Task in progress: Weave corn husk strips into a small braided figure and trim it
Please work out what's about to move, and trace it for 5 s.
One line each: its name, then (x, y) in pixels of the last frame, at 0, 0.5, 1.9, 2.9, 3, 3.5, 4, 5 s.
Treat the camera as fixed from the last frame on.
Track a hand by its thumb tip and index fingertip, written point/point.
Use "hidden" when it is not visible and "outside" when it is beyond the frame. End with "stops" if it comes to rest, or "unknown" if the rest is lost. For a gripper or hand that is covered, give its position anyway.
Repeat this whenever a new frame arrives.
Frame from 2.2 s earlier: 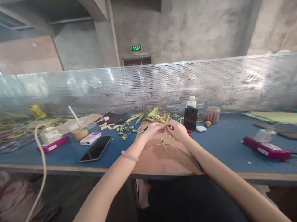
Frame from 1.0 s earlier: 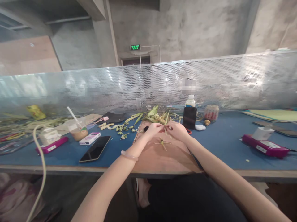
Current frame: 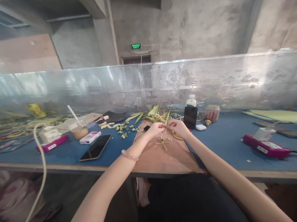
left hand: (165, 131)/(170, 127) (165, 128)/(169, 126) (165, 126)/(165, 120) (165, 127)/(167, 123) (165, 126)/(167, 123) (165, 128)/(167, 122) (163, 128)/(166, 123) (166, 128)/(167, 129)

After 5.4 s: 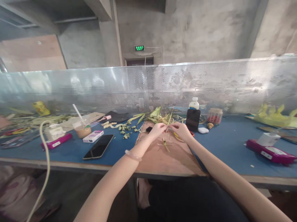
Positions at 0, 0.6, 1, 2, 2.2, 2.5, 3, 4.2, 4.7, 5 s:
left hand: (168, 127)/(168, 130) (164, 126)/(166, 128) (164, 127)/(165, 129) (166, 128)/(167, 131) (166, 128)/(167, 131) (166, 128)/(167, 131) (163, 124)/(164, 130) (168, 131)/(168, 136) (166, 129)/(163, 135) (168, 127)/(170, 130)
right hand: (170, 126)/(168, 127) (171, 127)/(169, 129) (171, 127)/(170, 129) (172, 128)/(170, 129) (172, 127)/(171, 129) (174, 128)/(172, 129) (175, 124)/(174, 126) (172, 129)/(171, 131) (176, 124)/(174, 125) (174, 126)/(171, 128)

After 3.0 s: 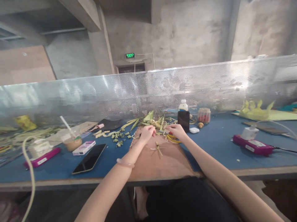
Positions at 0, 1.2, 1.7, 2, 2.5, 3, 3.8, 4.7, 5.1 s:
left hand: (154, 128)/(156, 134) (160, 135)/(160, 140) (158, 133)/(156, 140) (160, 130)/(162, 133) (162, 133)/(164, 135) (161, 134)/(164, 135) (161, 132)/(164, 132) (160, 130)/(162, 133) (160, 129)/(161, 132)
right hand: (166, 127)/(165, 130) (164, 133)/(163, 135) (167, 127)/(166, 129) (165, 129)/(163, 131) (163, 130)/(162, 132) (164, 132)/(163, 135) (163, 130)/(161, 132) stops

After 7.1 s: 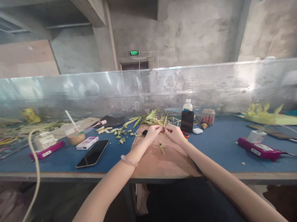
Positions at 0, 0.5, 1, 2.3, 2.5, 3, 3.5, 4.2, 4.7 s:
left hand: (163, 128)/(165, 131) (164, 130)/(166, 132) (164, 129)/(167, 131) (168, 133)/(167, 135) (168, 132)/(166, 135) (167, 133)/(166, 135) (165, 128)/(166, 127) (165, 131)/(167, 131) (163, 130)/(165, 131)
right hand: (166, 129)/(162, 130) (166, 129)/(164, 130) (167, 129)/(165, 130) (173, 123)/(171, 122) (175, 122)/(173, 121) (179, 119)/(177, 119) (168, 126)/(166, 127) (167, 130)/(164, 131) (166, 129)/(164, 131)

